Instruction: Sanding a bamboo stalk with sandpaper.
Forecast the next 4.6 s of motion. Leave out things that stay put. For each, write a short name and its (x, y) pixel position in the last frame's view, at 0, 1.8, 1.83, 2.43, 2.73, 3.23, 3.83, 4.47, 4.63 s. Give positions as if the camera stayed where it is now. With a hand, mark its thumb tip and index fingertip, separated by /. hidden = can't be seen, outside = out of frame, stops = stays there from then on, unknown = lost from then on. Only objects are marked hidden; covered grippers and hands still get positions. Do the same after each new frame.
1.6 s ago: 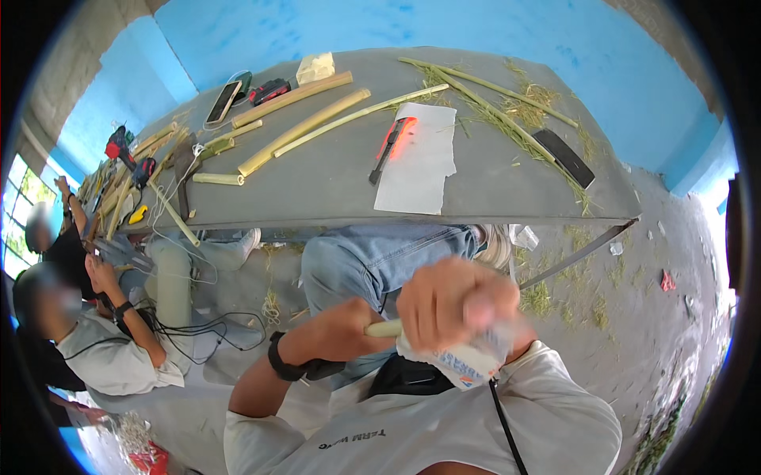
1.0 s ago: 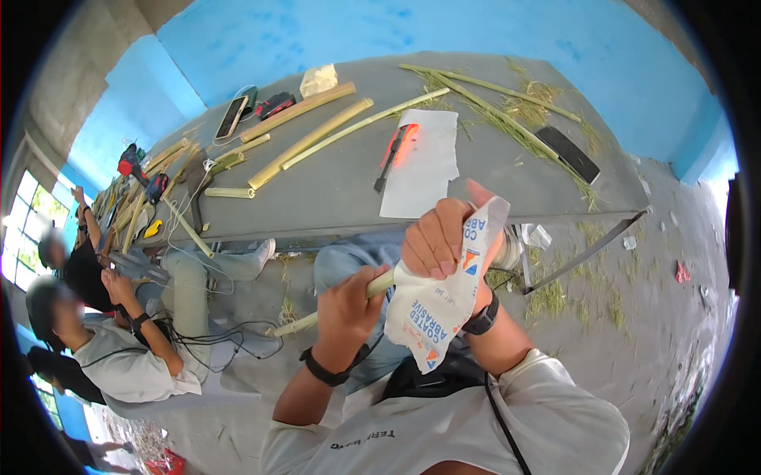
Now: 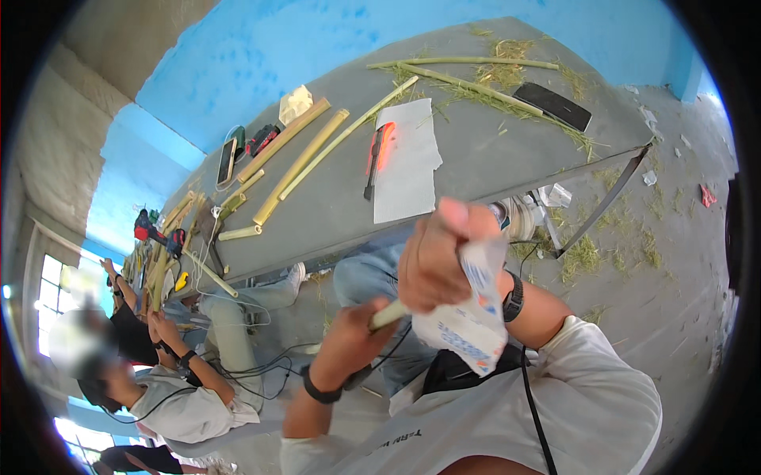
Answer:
pale green bamboo stalk: (383, 317) (372, 320) (372, 315) (370, 311) (373, 322) (353, 330) (295, 274) (297, 287) (300, 281)
sandpaper sheet with printed back: (467, 311) (406, 266) (396, 261) (361, 229) (356, 232) (380, 248) (420, 325) (423, 331) (429, 331)
left hand: (397, 325)/(389, 314) (384, 317)/(386, 321) (384, 316)/(386, 321) (384, 308)/(377, 321) (394, 313)/(380, 329) (387, 320)/(359, 329) (335, 302)/(297, 273) (292, 273)/(331, 308) (299, 269)/(339, 307)
right hand: (452, 200)/(473, 283) (456, 176)/(437, 221) (458, 178)/(434, 225) (415, 290)/(397, 250) (403, 304)/(376, 255) (412, 278)/(406, 243) (427, 287)/(433, 269) (426, 304)/(440, 294) (428, 304)/(440, 297)

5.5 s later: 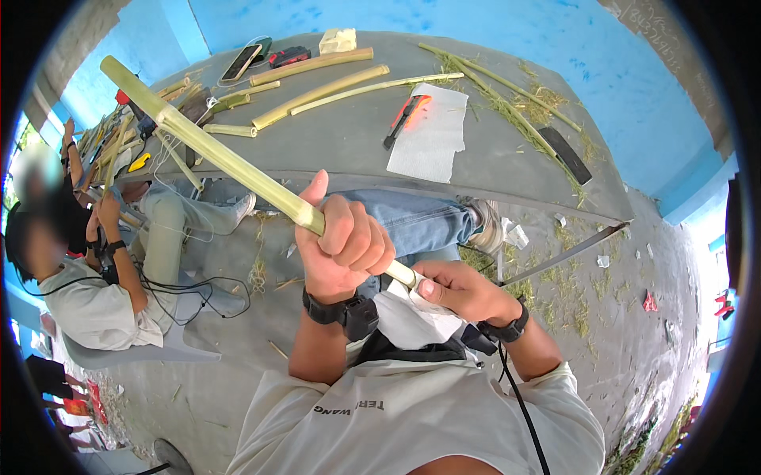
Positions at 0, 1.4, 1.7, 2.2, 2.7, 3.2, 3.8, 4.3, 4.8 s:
pale green bamboo stalk: (297, 210) (300, 200) (301, 201) (302, 202) (289, 217) (291, 228) (297, 215) (299, 204) (305, 197)
sandpaper sheet with printed back: (416, 315) (411, 274) (408, 314) (417, 310) (410, 314) (419, 329) (408, 304) (396, 268) (403, 280)
left hand: (312, 176)/(321, 242) (316, 173)/(325, 217) (316, 171)/(324, 219) (320, 170)/(331, 225) (308, 180)/(320, 239) (311, 186)/(317, 246) (320, 195)/(320, 247) (327, 183)/(332, 229) (333, 182)/(334, 232)
right hand: (419, 282)/(401, 284) (412, 257)/(421, 252) (419, 263)/(423, 272) (417, 257)/(421, 272) (414, 259)/(418, 274) (411, 267)/(417, 294) (404, 273)/(412, 296) (400, 259)/(416, 264) (399, 262)/(411, 274)

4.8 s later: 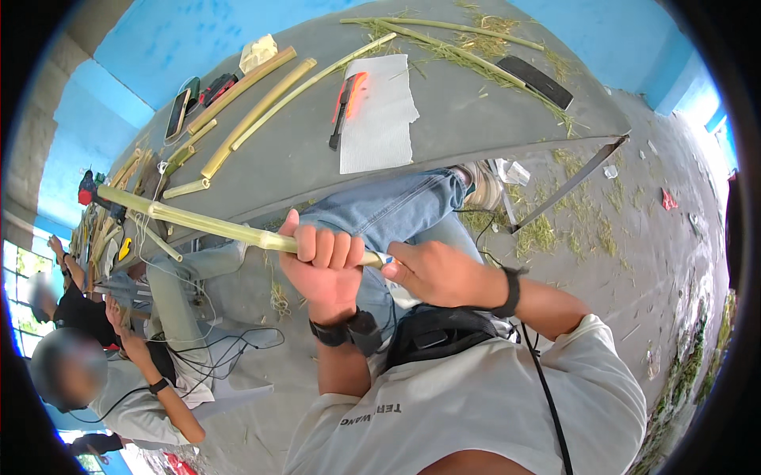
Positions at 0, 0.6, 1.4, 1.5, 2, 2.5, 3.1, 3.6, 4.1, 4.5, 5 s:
pale green bamboo stalk: (264, 240) (258, 272) (276, 230) (296, 201) (283, 260) (300, 261) (323, 281) (326, 282) (338, 287) (341, 276) (338, 269)
sandpaper sheet with printed back: (398, 283) (410, 323) (427, 290) (426, 287) (498, 206) (495, 237) (493, 217) (480, 287) (495, 314) (487, 307) (477, 318)
left hand: (283, 215)/(305, 266) (274, 238)/(294, 282) (269, 235)/(303, 215) (291, 237)/(310, 204) (275, 268)/(281, 249) (275, 273)/(294, 245) (284, 288)/(300, 261) (324, 288)/(329, 281) (360, 272)/(356, 274) (356, 260)/(360, 273) (349, 248)/(358, 282)
right hand: (385, 268)/(407, 271) (384, 278)/(406, 297) (418, 246)/(433, 273) (424, 238)/(433, 264) (521, 176)/(512, 199) (502, 209)/(506, 228) (509, 230)/(513, 215) (496, 263)/(486, 248) (491, 241)/(474, 251) (487, 261)/(486, 232) (482, 290)/(483, 266)

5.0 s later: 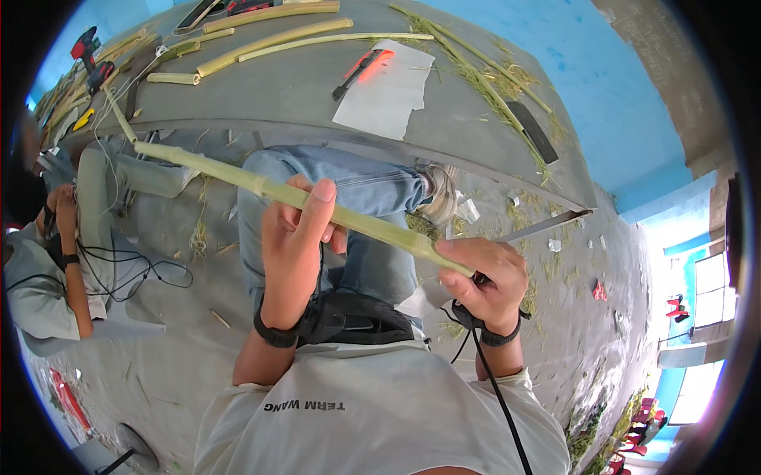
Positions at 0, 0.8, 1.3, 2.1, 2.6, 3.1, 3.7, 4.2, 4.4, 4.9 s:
pale green bamboo stalk: (303, 199) (295, 207) (291, 222) (311, 205) (243, 205) (270, 200) (287, 229) (263, 219) (256, 224) (259, 236)
sandpaper sheet with printed back: (422, 299) (447, 298) (471, 294) (452, 306) (490, 256) (524, 241) (441, 216) (428, 237) (427, 232) (415, 241)
left hand: (325, 182)/(315, 222) (333, 203)/(338, 207) (364, 236)/(361, 215) (391, 212)/(393, 218) (310, 188)/(313, 177) (300, 189)/(302, 181) (372, 243)/(372, 225) (344, 227)/(344, 213) (349, 231)/(348, 215) (351, 236)/(350, 216)
right hand: (434, 274)/(444, 249) (473, 235)/(471, 227) (501, 224)/(481, 230) (473, 245)/(473, 223) (536, 211)/(513, 201) (557, 237)/(547, 224) (474, 234)/(476, 198) (452, 256)/(442, 212) (444, 258)/(438, 219) (424, 243)/(415, 227)

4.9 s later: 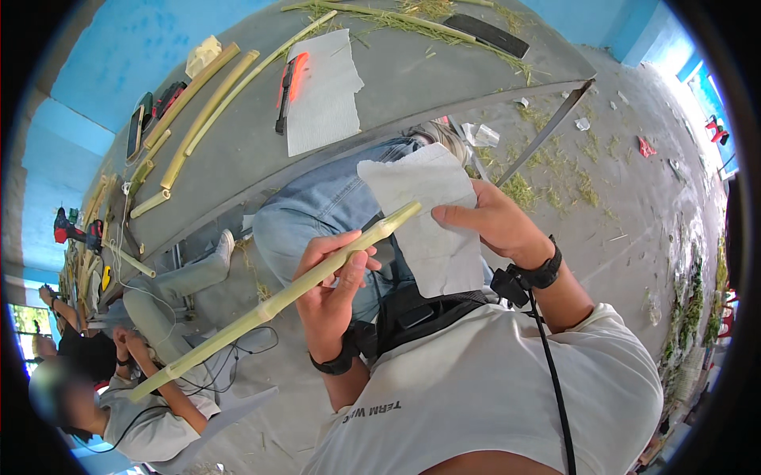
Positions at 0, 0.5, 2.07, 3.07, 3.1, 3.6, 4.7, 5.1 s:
pale green bamboo stalk: (283, 299) (283, 286) (306, 307) (248, 281) (249, 281) (227, 247) (403, 222) (434, 237)
sandpaper sheet with printed back: (430, 216) (432, 233) (446, 233) (442, 252) (442, 248) (468, 275) (558, 188) (566, 169)
left hand: (362, 253)/(352, 233) (337, 250)/(330, 234) (379, 247)/(362, 225) (359, 252)/(357, 236) (360, 249)/(358, 234) (354, 219)/(361, 215) (391, 234)/(340, 246) (421, 231)/(374, 263)
right hand: (438, 215)/(425, 201) (444, 227)/(424, 207) (454, 188)/(432, 155) (431, 233)/(423, 219) (430, 233)/(421, 219) (409, 217)/(414, 208) (547, 191)/(565, 174) (559, 189)/(575, 175)

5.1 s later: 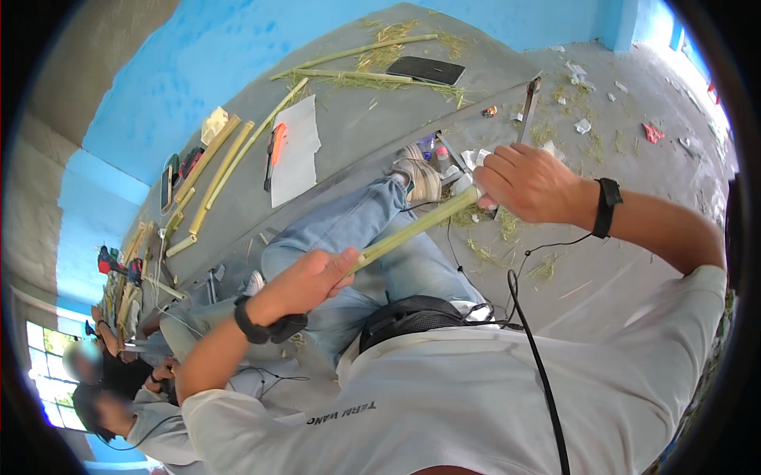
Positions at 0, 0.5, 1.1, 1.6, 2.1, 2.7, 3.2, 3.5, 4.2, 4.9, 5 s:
pale green bamboo stalk: (363, 256) (334, 238) (324, 265) (321, 291) (316, 285) (335, 282) (316, 273) (328, 273) (332, 293) (351, 295) (351, 298)
sandpaper sheet with printed back: (485, 178) (468, 198) (469, 220) (486, 250) (453, 231) (443, 212) (430, 209) (423, 210) (408, 224) (415, 253) (408, 257)
left hand: (356, 253)/(332, 281) (343, 244)/(323, 247) (314, 264)/(291, 278) (319, 282)/(298, 299) (315, 277)/(298, 295) (336, 296)/(323, 296) (355, 266)/(326, 280) (362, 262)/(338, 274) (368, 249)/(354, 284) (390, 271)/(367, 300) (384, 273)/(364, 300)
right hand: (481, 199)/(496, 182) (469, 206)/(489, 187) (456, 204)/(482, 207) (445, 242)/(494, 239) (442, 243)/(468, 237) (446, 220)/(441, 202) (434, 222)/(439, 203) (430, 219)/(422, 203) (410, 237)/(413, 223) (418, 261)/(423, 245) (415, 262)/(420, 246)

